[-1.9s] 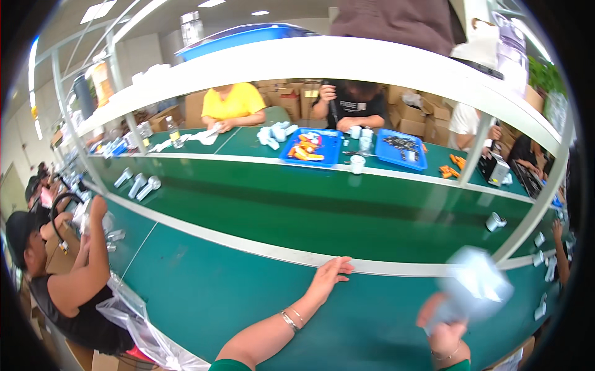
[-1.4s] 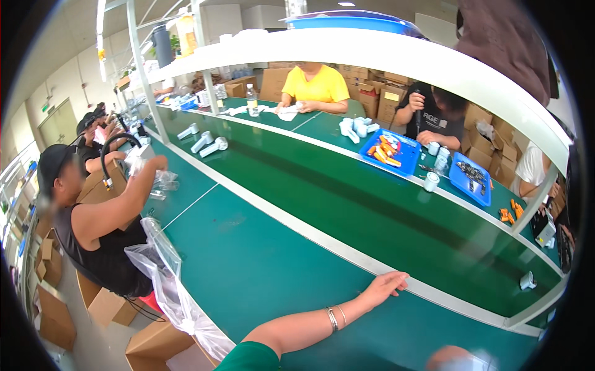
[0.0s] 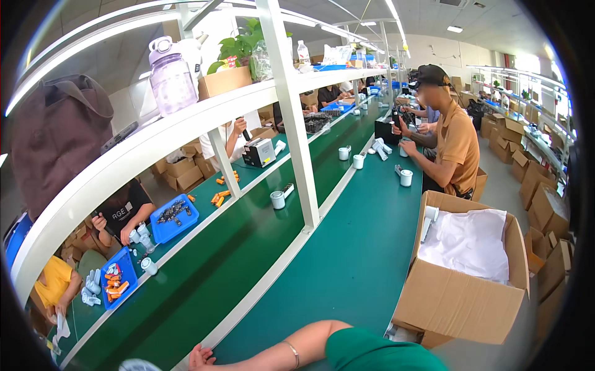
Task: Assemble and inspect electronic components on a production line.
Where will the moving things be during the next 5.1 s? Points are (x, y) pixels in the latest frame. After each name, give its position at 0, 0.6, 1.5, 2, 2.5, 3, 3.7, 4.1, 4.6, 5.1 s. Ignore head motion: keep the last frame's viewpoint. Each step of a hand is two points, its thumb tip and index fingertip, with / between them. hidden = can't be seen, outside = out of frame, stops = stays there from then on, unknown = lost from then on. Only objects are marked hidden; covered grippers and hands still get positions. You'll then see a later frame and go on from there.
light blue handheld fan: (139, 365) outside outside outside outside outside (231, 361) (213, 353) (182, 338) (220, 310)
left hand: (188, 348)/(192, 345) (200, 347)/(204, 342) (211, 345)/(212, 338) stops
right hand: outside outside outside outside outside outside (260, 367)/(242, 355) (270, 358)/(244, 343) outside/(197, 365) (249, 360)/(216, 342)

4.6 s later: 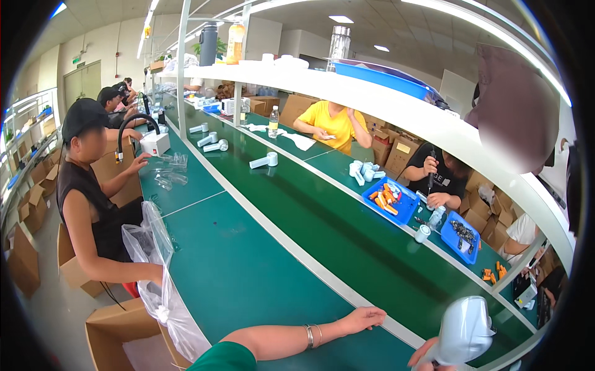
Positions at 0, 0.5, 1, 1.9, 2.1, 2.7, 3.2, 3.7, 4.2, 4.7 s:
light blue handheld fan: (460, 336) hidden (425, 294) (414, 330) (416, 319) (470, 328) (422, 306) (409, 287) (420, 270) (410, 265)
left hand: (382, 318)/(386, 316) (383, 318)/(386, 317) (378, 320)/(382, 318) (378, 322)/(382, 317) (375, 321)/(379, 316) (374, 319)/(378, 316) (378, 322)/(382, 318) (374, 322)/(377, 318) (362, 316)/(365, 294) (375, 321)/(378, 318)
right hand: (418, 368)/(421, 348) outside/(472, 367) (424, 342)/(433, 316) outside/(360, 337) (349, 367)/(365, 332) (406, 364)/(414, 355) (348, 346)/(366, 320) (348, 325)/(350, 304) (369, 295)/(366, 284) (379, 283)/(383, 280)

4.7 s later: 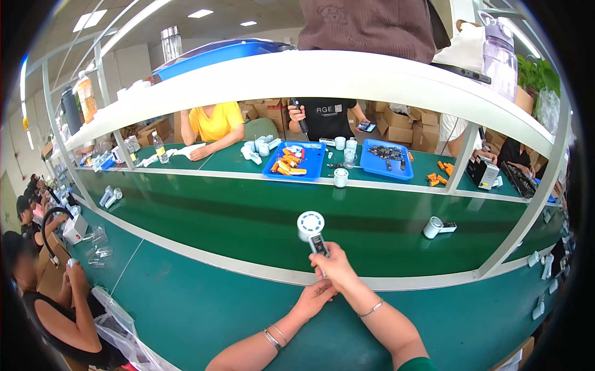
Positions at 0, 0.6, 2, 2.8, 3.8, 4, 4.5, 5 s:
light blue handheld fan: (314, 233) (326, 217) stops
light blue handheld fan: (437, 227) (437, 227) (313, 291) (327, 284) (340, 270) stops
left hand: (334, 288)/(336, 283) (334, 289)/(338, 283) (315, 278)/(318, 270) (303, 273)/(320, 269) (321, 283)/(319, 265) (321, 283)/(318, 265) unknown
right hand: (311, 254)/(317, 247) (378, 222)/(382, 219) (325, 306)/(325, 299) (335, 301)/(335, 289) (337, 298)/(339, 283) stops

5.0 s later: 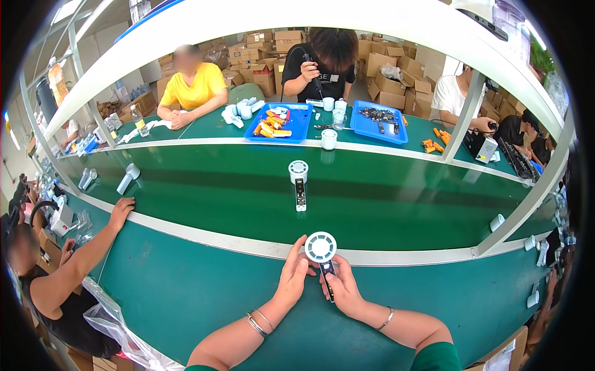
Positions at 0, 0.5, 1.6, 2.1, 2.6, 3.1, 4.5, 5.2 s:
light blue handheld fan: (323, 255) (322, 257) (323, 256) (317, 261) stops
right hand: (328, 275)/(329, 257) (327, 275)/(328, 258) (327, 275)/(328, 259) (320, 283)/(324, 262) (317, 282)/(314, 270) (321, 278)/(316, 272) stops

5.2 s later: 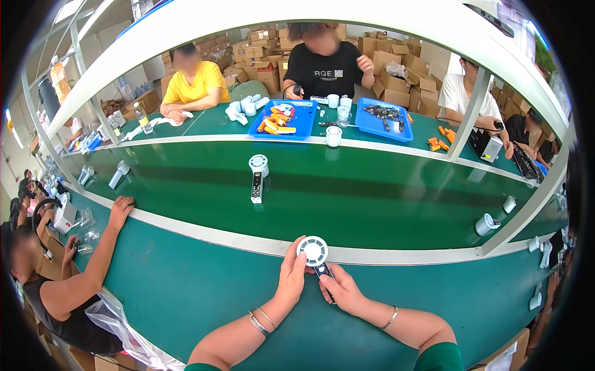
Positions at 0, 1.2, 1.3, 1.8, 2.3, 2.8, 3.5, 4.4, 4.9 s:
light blue handheld fan: (316, 259) (316, 259) (316, 258) (319, 263) (341, 314) (315, 284) (335, 305) (448, 277) (379, 270)
left hand: (302, 252)/(305, 239) (302, 252)/(306, 239) (302, 252)/(306, 239) (281, 244)/(293, 234) (299, 244)/(311, 236) (309, 258)/(334, 256) (299, 237)/(319, 238) (315, 237)/(330, 237) (317, 237)/(331, 239)
right hand: (322, 277)/(317, 269) (322, 277)/(317, 269) (322, 277)/(317, 269) (323, 291)/(329, 272) (357, 331)/(353, 311) (310, 311)/(317, 289) (337, 333)/(337, 311) (351, 340)/(341, 312) (361, 320)/(370, 274)

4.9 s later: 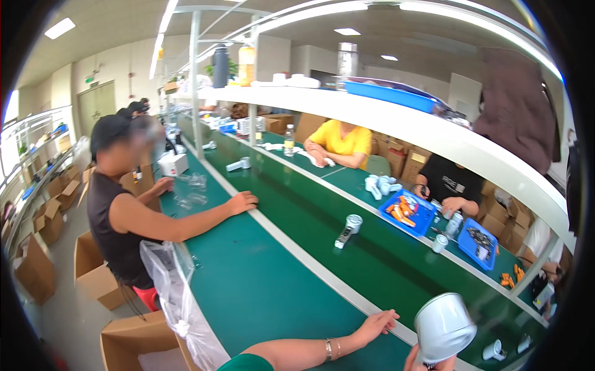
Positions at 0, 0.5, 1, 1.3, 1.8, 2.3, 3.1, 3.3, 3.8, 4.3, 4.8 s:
light blue handheld fan: (443, 332) (428, 331) (386, 369) hidden (446, 347) (370, 335) (441, 284) (439, 283) (443, 278) (441, 288) (441, 288)
light blue handheld fan: (494, 351) (494, 351) (494, 351) (494, 351) (494, 351) (494, 351) (494, 351) (494, 351) (494, 351) (494, 351) (477, 342)
right hand: (414, 362)/(434, 335) (407, 364)/(421, 330) outside/(396, 368) outside/(466, 349) outside/(446, 344) (375, 362)/(391, 330) (439, 302)/(436, 292) (437, 302)/(434, 291) (432, 292)/(436, 291) (454, 303)/(458, 298) (473, 356)/(477, 348)

